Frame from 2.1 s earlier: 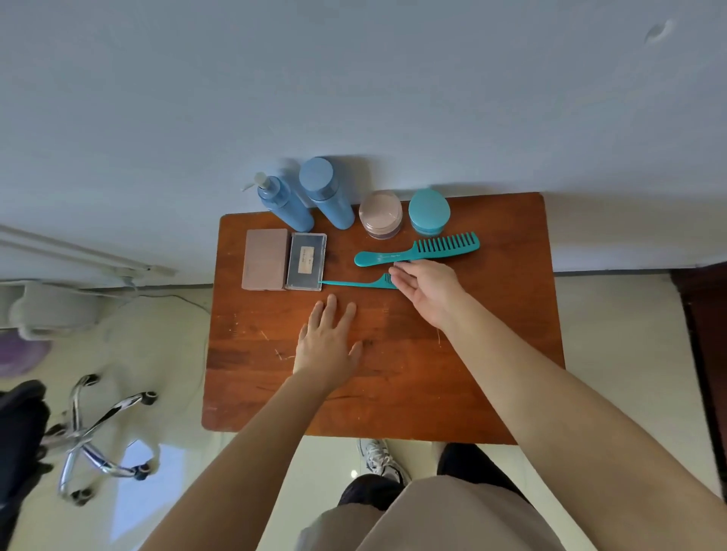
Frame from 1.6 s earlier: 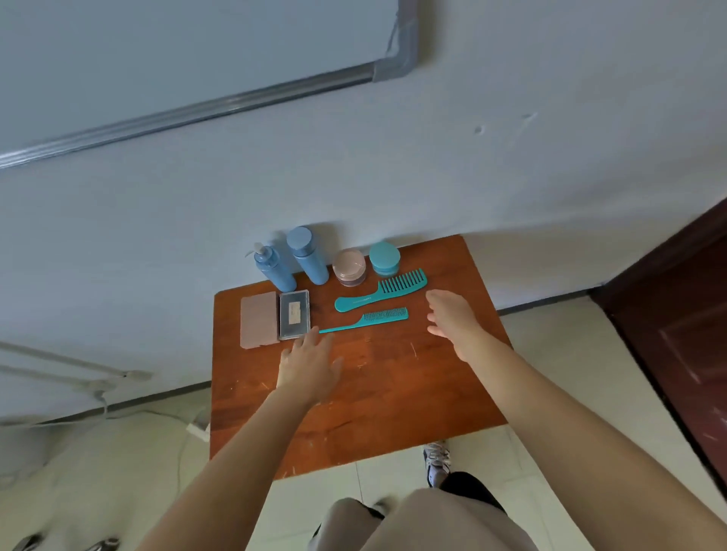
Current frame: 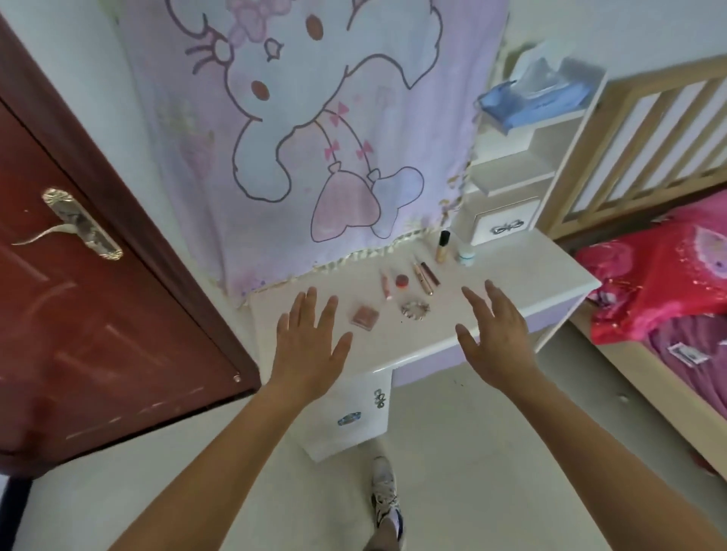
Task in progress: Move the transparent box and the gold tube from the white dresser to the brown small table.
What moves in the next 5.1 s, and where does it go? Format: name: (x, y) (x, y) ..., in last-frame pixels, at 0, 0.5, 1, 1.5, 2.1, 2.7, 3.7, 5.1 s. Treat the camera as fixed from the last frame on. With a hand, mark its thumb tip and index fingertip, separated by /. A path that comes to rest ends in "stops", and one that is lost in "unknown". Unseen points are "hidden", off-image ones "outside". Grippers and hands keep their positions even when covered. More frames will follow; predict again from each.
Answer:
small transparent pink box: (365, 317) (365, 317) (372, 312) (366, 311) (309, 295) outside hidden hidden
gold tube and dark cosmetic tube bunch: (425, 277) (425, 277) (422, 269) (420, 271) (348, 256) outside hidden hidden
left hand: (346, 331)/(330, 295) (389, 263)/(382, 246) (381, 310)/(361, 293) (372, 311)/(359, 302) (323, 296)/(299, 281) outside unknown
right hand: (460, 330)/(469, 292) (474, 255)/(484, 228) (423, 274)/(429, 254) (427, 274)/(426, 257) (367, 259)/(355, 253) outside unknown

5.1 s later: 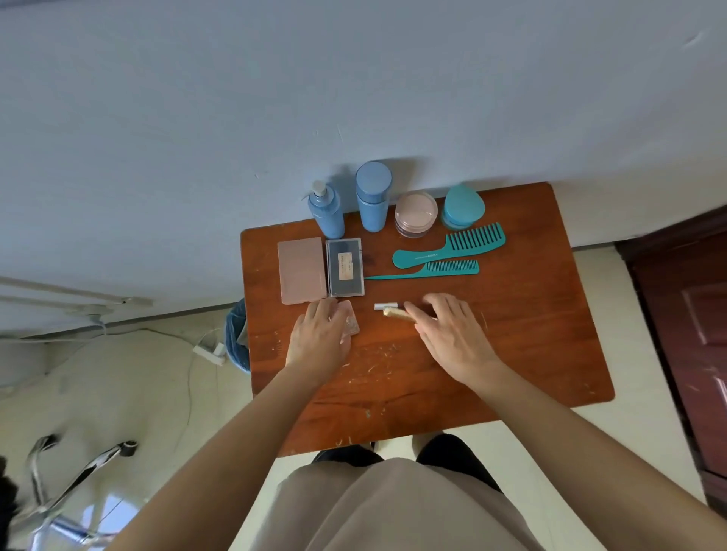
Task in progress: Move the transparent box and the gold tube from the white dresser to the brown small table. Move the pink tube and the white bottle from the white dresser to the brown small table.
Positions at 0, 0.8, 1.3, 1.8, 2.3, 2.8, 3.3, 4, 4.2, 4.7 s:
gold tube and dark cosmetic tube bunch: (398, 311) (414, 289) stops
left hand: (351, 336)/(347, 304) (349, 282)/(339, 252) (618, 268)/(617, 179) outside unknown
right hand: (426, 333)/(413, 305) (444, 246)/(450, 218) outside unknown

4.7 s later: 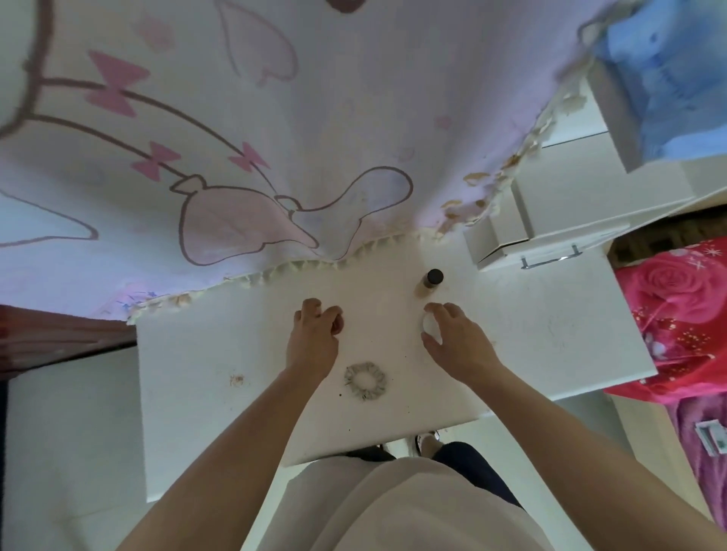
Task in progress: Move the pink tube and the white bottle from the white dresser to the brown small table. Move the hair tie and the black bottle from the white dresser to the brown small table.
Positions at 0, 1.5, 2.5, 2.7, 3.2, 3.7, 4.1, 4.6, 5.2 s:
small round red cosmetic pot: (337, 324) hidden hidden hidden outside outside stops
small white bottle: (432, 325) hidden hidden outside outside outside outside stops

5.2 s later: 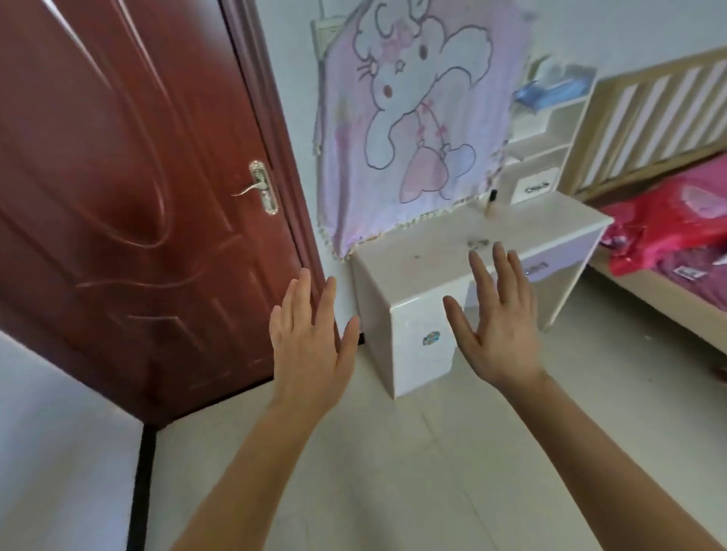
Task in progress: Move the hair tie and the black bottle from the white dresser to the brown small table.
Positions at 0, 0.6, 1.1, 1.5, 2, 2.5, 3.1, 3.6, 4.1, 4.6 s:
grey scrunchie hair tie: (478, 243) (478, 243) (478, 243) (478, 243) (488, 240) (487, 242) (449, 195) (428, 294) (236, 543) outside
black-capped foundation bottle: (491, 202) (491, 202) (491, 202) (491, 202) (497, 200) (503, 208) (451, 186) (387, 276) (228, 440) outside
left hand: (351, 319)/(330, 283) (465, 225)/(450, 208) (491, 172)/(482, 160) (486, 207)/(473, 201) (491, 234)/(478, 232) (481, 242)/(480, 238) (445, 200)/(440, 198) (410, 324)/(402, 325) outside outside
right hand: (454, 300)/(478, 255) (538, 224)/(559, 195) (563, 169)/(579, 150) (533, 174)/(535, 159) (497, 200)/(488, 196) (508, 202)/(496, 201) (458, 183)/(445, 173) (398, 279)/(368, 267) (234, 446)/(193, 438) outside

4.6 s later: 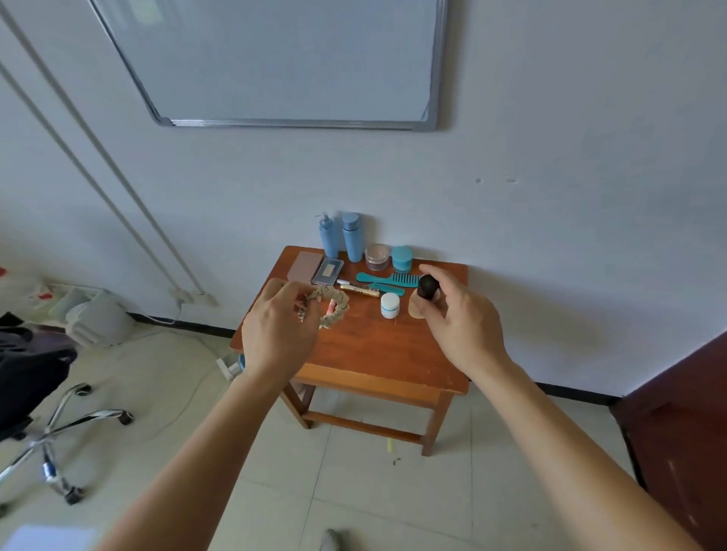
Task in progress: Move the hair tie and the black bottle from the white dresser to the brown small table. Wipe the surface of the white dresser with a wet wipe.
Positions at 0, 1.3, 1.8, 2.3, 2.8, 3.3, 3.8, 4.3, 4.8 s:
grey scrunchie hair tie: (326, 307) (302, 304) (295, 267) hidden hidden hidden hidden hidden hidden
black-capped foundation bottle: (424, 294) (351, 286) (350, 291) (350, 291) hidden hidden hidden hidden hidden
left hand: (314, 295)/(313, 290) (296, 302)/(297, 304) (322, 191)/(322, 189) (453, 181)/(461, 178) outside unknown
right hand: (417, 297)/(424, 266) (344, 289)/(350, 282) (373, 198)/(392, 192) (513, 229)/(577, 225) unknown

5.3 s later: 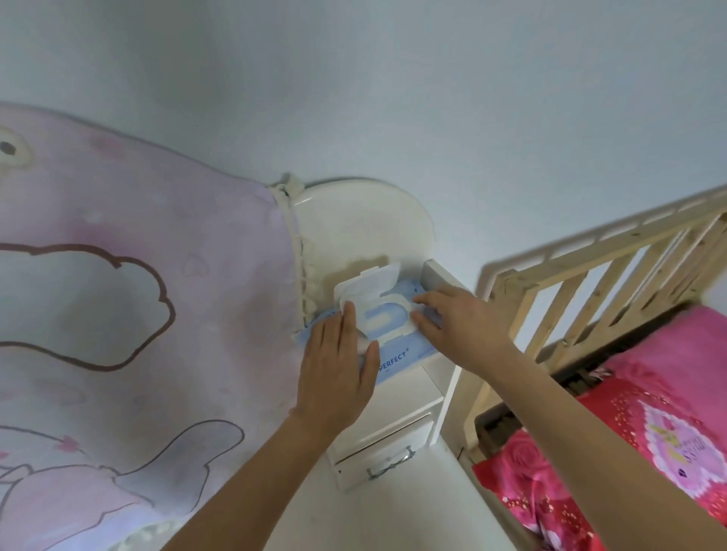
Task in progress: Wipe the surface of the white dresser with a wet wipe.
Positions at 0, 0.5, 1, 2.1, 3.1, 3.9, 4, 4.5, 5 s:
white wet wipe: hidden hidden hidden hidden (364, 317) (428, 256) (400, 309) (422, 438) (439, 503)
left hand: (371, 343)/(345, 308) (360, 347)/(332, 324) (369, 350)/(331, 325) (366, 351)/(332, 327) (367, 350)/(333, 326) (368, 349)/(331, 322) (368, 353)/(329, 322) (381, 431)/(346, 383) (431, 528)/(404, 486)
right hand: (417, 312)/(415, 301) (395, 320)/(373, 316) (386, 326)/(383, 332) (369, 316)/(362, 308) (381, 311)/(369, 296) (474, 180)/(453, 194) (419, 271)/(440, 291) (439, 440)/(466, 450) (433, 457)/(440, 483)

